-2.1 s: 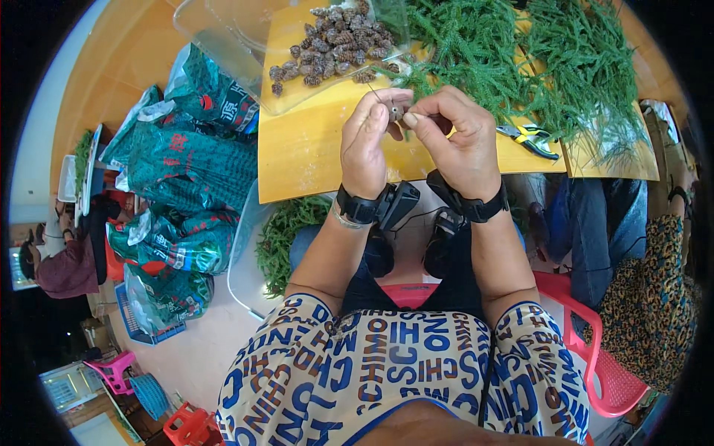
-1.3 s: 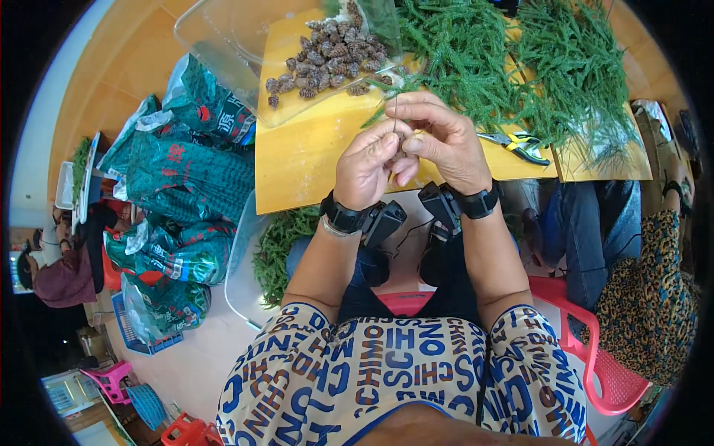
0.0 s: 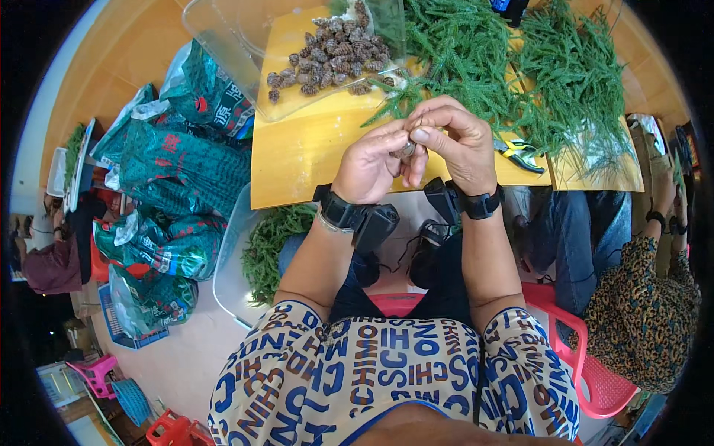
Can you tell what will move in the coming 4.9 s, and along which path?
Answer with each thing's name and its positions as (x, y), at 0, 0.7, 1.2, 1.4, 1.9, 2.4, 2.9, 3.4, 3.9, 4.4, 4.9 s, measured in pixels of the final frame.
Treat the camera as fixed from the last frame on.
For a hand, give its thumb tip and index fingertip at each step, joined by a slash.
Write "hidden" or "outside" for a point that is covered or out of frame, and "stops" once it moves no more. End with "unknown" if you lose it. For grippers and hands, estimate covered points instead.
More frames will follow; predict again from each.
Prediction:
small brown pine cone with thin wire: (405, 149) (396, 152) (408, 136) (405, 136) (400, 129) (413, 133) (404, 127) (481, 96) (481, 100) (441, 135) (413, 142)
green fir sprig: (399, 96) (399, 96) (399, 96) (399, 96) (399, 96) (399, 96) (399, 96) (399, 96) (442, 103) (454, 107) (392, 99)
left hand: (400, 127)/(420, 140) (392, 134)/(408, 139) (395, 126)/(412, 142) (389, 120)/(409, 135) (397, 126)/(407, 129) (410, 142)/(409, 128) (408, 133)/(403, 115) (390, 101)/(384, 99) (397, 90)/(386, 91) (388, 96)/(377, 97) (382, 113)/(375, 105)
right hand: (416, 133)/(419, 130) (414, 140)/(411, 129) (425, 130)/(427, 121) (421, 131)/(424, 124) (417, 126)/(418, 124) (426, 121)/(426, 126) (421, 111)/(417, 113) (499, 86)/(493, 85) (497, 86)/(492, 86) (451, 114)/(450, 115) (414, 126)/(416, 129)

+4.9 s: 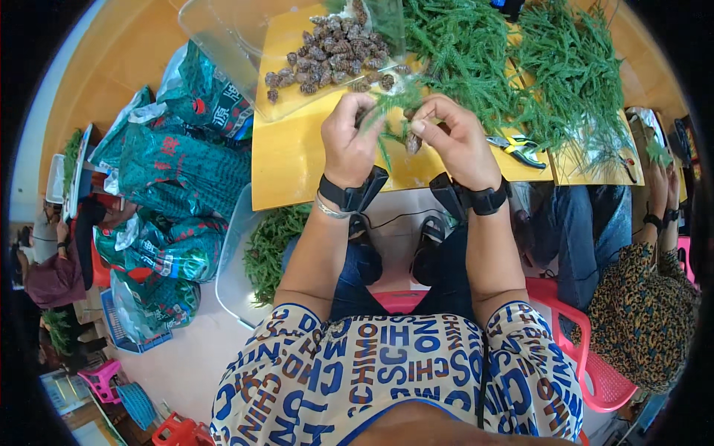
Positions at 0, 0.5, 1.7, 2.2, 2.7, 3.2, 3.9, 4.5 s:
small brown pine cone with thin wire: (413, 143) (407, 140) (398, 141) (405, 136) (403, 140) (405, 142) (416, 131) (398, 144)
green fir sprig: (393, 107) (390, 104) (385, 105) (393, 102) (393, 110) (398, 109) (365, 96) (374, 94)
left hand: (381, 114)/(375, 106) (370, 112)/(372, 101) (372, 115)/(372, 107) (370, 117)/(380, 103) (381, 120)/(383, 115) (380, 122)/(382, 103) (331, 108)/(342, 98) (339, 104)/(348, 98)
right hand: (414, 127)/(416, 130) (415, 118)/(414, 116) (403, 130)/(406, 131) (412, 121)/(414, 121) (409, 124)/(412, 123) (409, 123)/(410, 122) (427, 113)/(424, 109) (408, 127)/(407, 125)

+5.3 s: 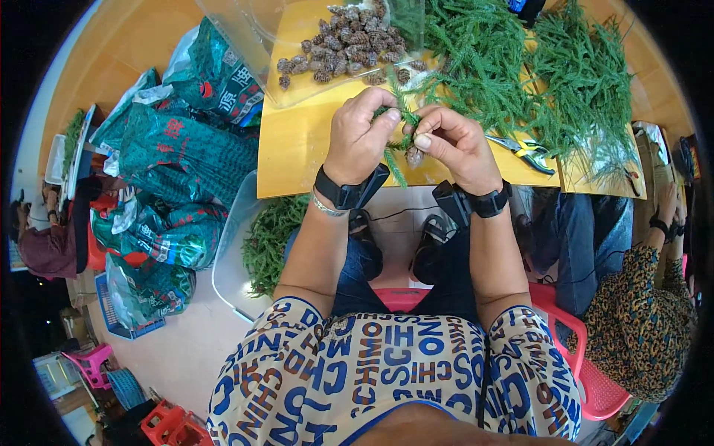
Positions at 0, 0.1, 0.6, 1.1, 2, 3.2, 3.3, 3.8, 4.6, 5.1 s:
small brown pine cone with thin wire: (414, 155) (414, 154) (422, 145) (428, 142) (406, 150) (415, 145) (415, 145) (421, 144) (413, 149) (407, 148)
green fir sprig: (404, 117) (403, 117) (410, 116) (411, 113) (386, 99) (406, 119) (407, 119) (407, 115) (407, 117) (406, 125)
left hand: (393, 116)/(390, 109) (392, 116)/(389, 112) (399, 115)/(400, 112) (396, 115)/(392, 107) (365, 97)/(364, 89) (400, 114)/(400, 103) (400, 114)/(399, 103) (398, 117)/(390, 106) (405, 118)/(398, 109) (399, 127)/(401, 119)
right hand: (417, 141)/(419, 139) (419, 140)/(420, 138) (429, 130)/(430, 126) (439, 123)/(439, 119) (417, 128)/(417, 129) (420, 135)/(425, 132) (420, 134)/(424, 131) (432, 124)/(430, 125) (416, 130)/(419, 132) (425, 128)/(428, 123)

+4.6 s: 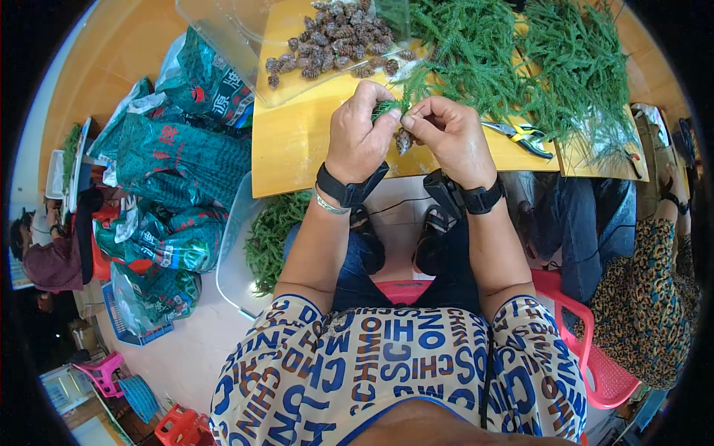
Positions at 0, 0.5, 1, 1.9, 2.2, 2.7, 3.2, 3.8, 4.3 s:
green fir sprig: (395, 108) (395, 116) (403, 114) (408, 112) (407, 115) (406, 118) (405, 129) (412, 146) (401, 116)
left hand: (393, 110)/(385, 100) (388, 119)/(389, 110) (402, 124)/(404, 112) (418, 121)/(417, 105) (411, 118)/(411, 103) (408, 119)/(412, 108) (410, 123)/(414, 114) (401, 128)/(413, 124) (403, 118)/(403, 112)
right hand: (406, 121)/(409, 122) (414, 119)/(416, 113) (422, 117)/(427, 110) (425, 114)/(431, 108) (425, 116)/(428, 105) (424, 117)/(426, 105) (417, 123)/(423, 129) (426, 124)/(425, 119) (416, 108)/(419, 108)

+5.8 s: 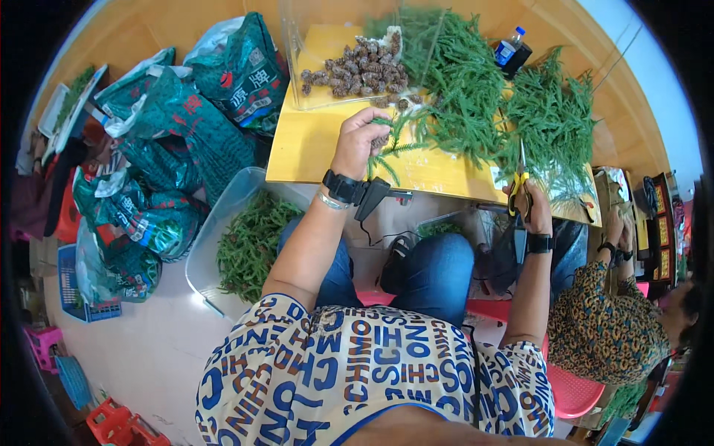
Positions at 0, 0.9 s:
green fir sprig: (395, 136) (412, 226)
yellow and black pliers: (520, 182) (474, 275)
left hand: (385, 128)/(390, 123) (406, 217)/(416, 206)
right hand: (524, 182)/(515, 182) (455, 276)/(452, 261)

